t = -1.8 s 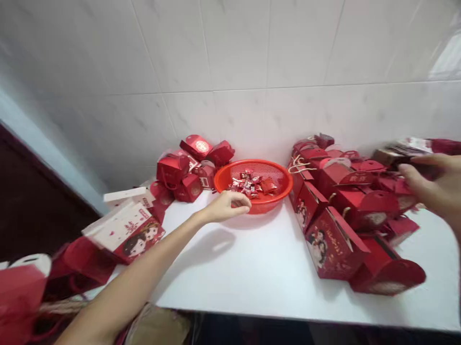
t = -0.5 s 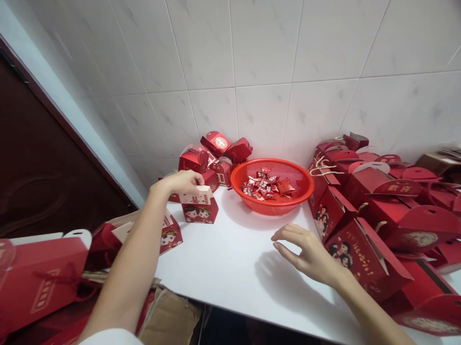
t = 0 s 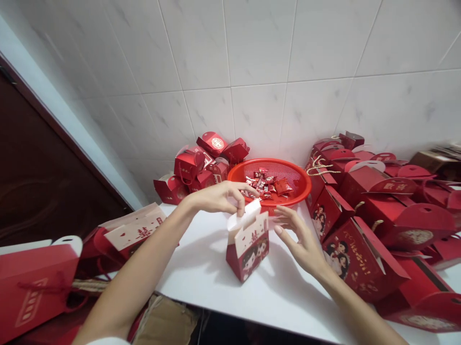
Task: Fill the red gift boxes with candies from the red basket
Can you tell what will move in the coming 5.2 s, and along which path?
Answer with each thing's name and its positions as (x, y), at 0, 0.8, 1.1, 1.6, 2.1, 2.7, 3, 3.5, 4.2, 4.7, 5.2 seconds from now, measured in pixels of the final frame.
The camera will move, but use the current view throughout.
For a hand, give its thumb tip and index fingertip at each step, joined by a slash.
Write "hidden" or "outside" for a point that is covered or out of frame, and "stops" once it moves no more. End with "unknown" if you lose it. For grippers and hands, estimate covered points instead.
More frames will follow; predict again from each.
cream and red gift box with cartoon couple: (248, 244) (269, 260) (270, 258) (275, 245) (272, 240) stops
left hand: (239, 212)/(240, 219) (255, 236)/(267, 237) (265, 199)/(268, 199) (279, 175)/(275, 177) (272, 183)/(271, 181) (277, 185)/(271, 185) (269, 198)/(274, 194) (275, 185)/(271, 181) (273, 180)/(266, 179) (269, 192)/(265, 186) (272, 188)/(276, 187)
right hand: (275, 226)/(274, 210) (277, 232)/(269, 230) (279, 233)/(270, 229) (284, 234)/(271, 228) stops

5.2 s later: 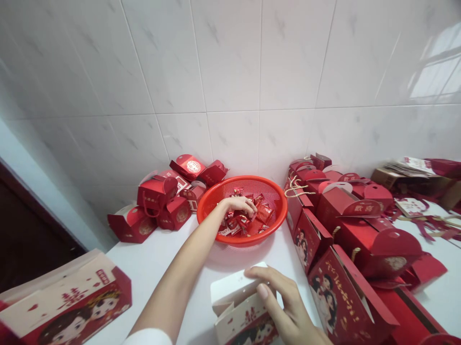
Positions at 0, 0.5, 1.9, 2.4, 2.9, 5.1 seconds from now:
cream and red gift box with cartoon couple: (243, 312) (244, 313) (263, 289) (264, 290) (263, 276) hidden
handful of red-wrapped candies: hidden (245, 208) (265, 240) (264, 276) hidden hidden
left hand: (252, 215)/(256, 213) (256, 208)/(259, 207) (274, 254)/(284, 245) (267, 252)/(275, 245) (248, 251)/(258, 244) (248, 256)/(246, 250)
right hand: (261, 288)/(248, 275) (260, 288)/(248, 274) (272, 277)/(265, 241) (271, 272)/(264, 244) (279, 257)/(282, 231) unknown

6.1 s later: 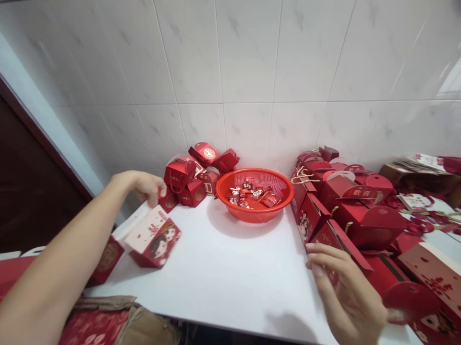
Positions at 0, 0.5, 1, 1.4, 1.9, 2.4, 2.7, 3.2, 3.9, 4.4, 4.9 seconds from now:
cream and red gift box with cartoon couple: (150, 237) (231, 247) (237, 248) (242, 250) stops
left hand: (163, 210)/(160, 196) (257, 230)/(261, 220) (251, 230)/(242, 222) (259, 200)/(253, 204) (249, 213)/(248, 206) (249, 195)/(253, 191) (248, 213)/(248, 208) (247, 212)/(252, 210) (266, 200)/(265, 199) (266, 197)/(268, 194) (264, 206)/(268, 204)
right hand: (314, 264)/(309, 259) (257, 240)/(264, 214) (257, 235)/(248, 229) (260, 237)/(251, 242) (261, 241)/(249, 237) (261, 240)/(249, 237) (261, 240)/(249, 238) (261, 240)/(248, 238) (262, 243)/(250, 239) stops

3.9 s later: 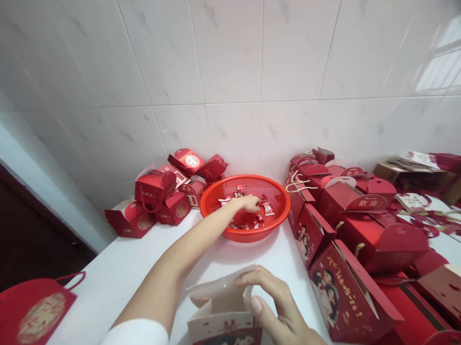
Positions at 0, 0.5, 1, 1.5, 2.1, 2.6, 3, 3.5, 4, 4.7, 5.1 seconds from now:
cream and red gift box with cartoon couple: (225, 318) (224, 318) (229, 314) (228, 314) (229, 313) (249, 276) (243, 279) (235, 302) (237, 298) (237, 299) (238, 304)
handful of red and yellow wrapped candies: hidden hidden hidden (242, 195) (245, 207) (246, 204) (237, 214) (243, 235) (257, 212) hidden hidden
left hand: (259, 213)/(258, 211) (259, 210)/(261, 206) (257, 220)/(262, 218) (250, 187)/(246, 190) (261, 199)/(259, 198) (263, 207)/(256, 203) (252, 222)/(250, 217) (268, 222)/(277, 213) (271, 216)/(280, 212) (241, 259)/(258, 224) (234, 252)/(245, 251)
right hand: (254, 300)/(239, 290) (255, 296)/(238, 290) (256, 297)/(241, 286) (255, 297)/(240, 288) (257, 301)/(240, 287) (264, 272)/(257, 248) (257, 263)/(256, 234) (257, 263)/(254, 235) (258, 260)/(254, 234) (265, 258)/(256, 238) (258, 263)/(252, 252)

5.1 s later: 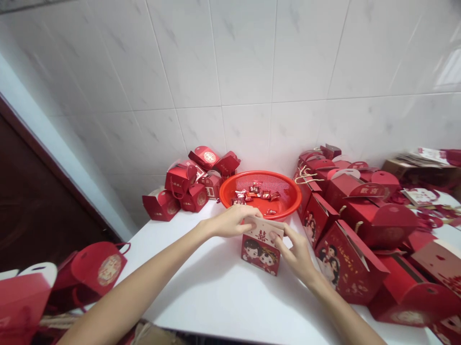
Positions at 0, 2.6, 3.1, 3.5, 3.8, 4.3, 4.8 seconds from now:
cream and red gift box with cartoon couple: (262, 246) outside outside outside outside outside hidden
red gift box with rounded flaps and cord handle: (181, 179) (181, 179) (182, 178) (203, 204) (226, 232) (258, 240) (256, 246)
left hand: (253, 225)/(261, 225) (256, 215)/(256, 213) (193, 163)/(190, 162) unknown

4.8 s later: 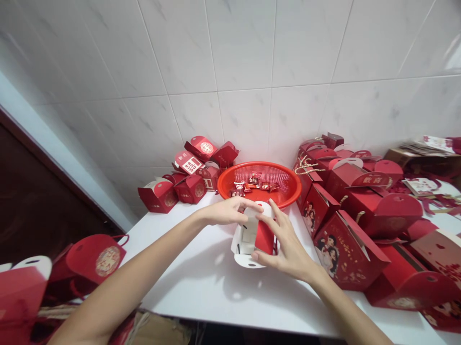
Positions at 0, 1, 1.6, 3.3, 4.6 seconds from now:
red gift box with rounded flaps and cord handle: (254, 237) (260, 257) (264, 256) (261, 238) (262, 238)
left hand: (243, 224)/(266, 217) (239, 258)/(248, 233) (243, 259)/(251, 235) unknown
right hand: (252, 254)/(256, 216) (272, 252)/(267, 227) (278, 289)/(271, 223) (264, 267)/(262, 239) (263, 265)/(261, 242)

